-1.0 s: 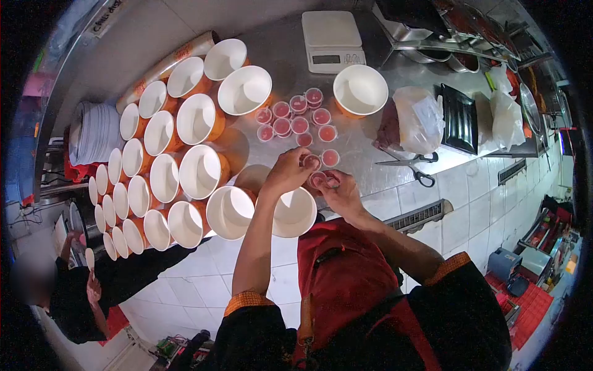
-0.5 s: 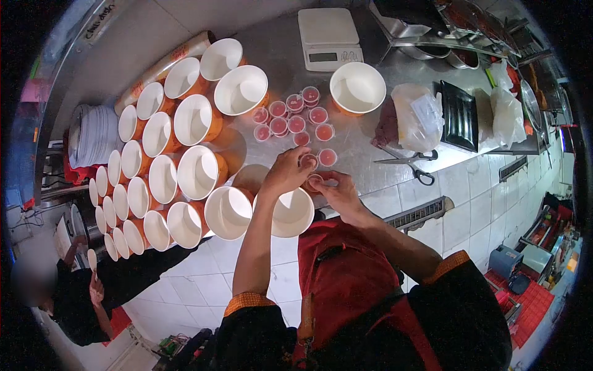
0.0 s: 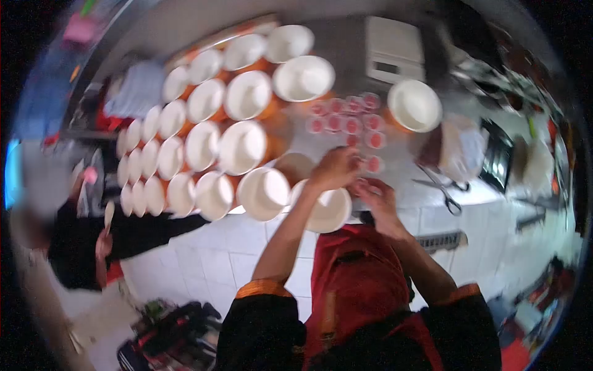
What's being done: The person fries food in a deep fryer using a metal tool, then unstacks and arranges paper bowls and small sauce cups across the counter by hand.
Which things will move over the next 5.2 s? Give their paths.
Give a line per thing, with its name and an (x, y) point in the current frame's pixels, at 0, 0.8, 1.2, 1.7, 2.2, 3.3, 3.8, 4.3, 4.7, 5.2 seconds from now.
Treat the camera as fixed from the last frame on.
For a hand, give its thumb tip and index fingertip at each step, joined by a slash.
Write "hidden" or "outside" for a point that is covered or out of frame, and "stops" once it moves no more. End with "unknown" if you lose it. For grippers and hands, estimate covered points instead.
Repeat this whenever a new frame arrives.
small cup of red sauce: (359, 188) (365, 190) (380, 195) (399, 180) (399, 164) (348, 122) hidden hidden hidden (398, 174)
small cup of red sauce: (353, 141) (353, 141) (350, 142) (345, 163) (350, 144) hidden hidden hidden hidden hidden
left hand: (361, 169)/(356, 152) (358, 167)/(354, 150) (359, 166)/(357, 148) (351, 170)/(348, 152) (356, 152)/(351, 133) (324, 133)/(317, 124) (309, 143)/(299, 132) (319, 142)/(315, 134) (283, 209)/(276, 195) (371, 209)/(370, 189)
right hand: (359, 185)/(360, 181) (366, 186)/(364, 183) (381, 193)/(380, 189) (402, 180)/(397, 168) (398, 168)/(397, 157) (353, 121)/(352, 110) (329, 76)/(339, 56) (314, 133)/(319, 114) (301, 126)/(292, 87) (399, 179)/(399, 142)

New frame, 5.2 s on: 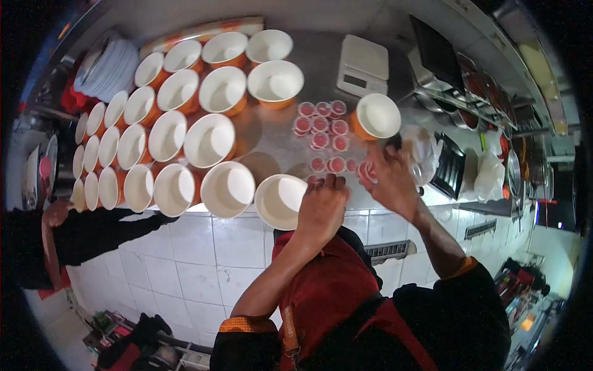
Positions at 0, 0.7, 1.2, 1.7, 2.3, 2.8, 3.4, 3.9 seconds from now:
orange paper bowl with white inside: (376, 117) (376, 117) (376, 117) (376, 117) (376, 117) (377, 116) (290, 113) (253, 130)
small cup of red sauce: (367, 171) (356, 163) (359, 162) (350, 159) (318, 162) (319, 161) (319, 161) hidden
left hand: (341, 202)/(340, 184) (354, 195)/(352, 176) (336, 191)/(324, 167) (320, 177)/(316, 166) (289, 164)/(288, 151) (295, 233)/(292, 220) (288, 216)/(286, 207) (294, 221)/(284, 203)
right hand: (366, 176)/(369, 141) (357, 167)/(355, 147) (363, 177)/(358, 150) (354, 171)/(348, 147) (322, 181)/(315, 155) (393, 151)/(389, 131) (324, 146)/(311, 137) (298, 156)/(285, 139)

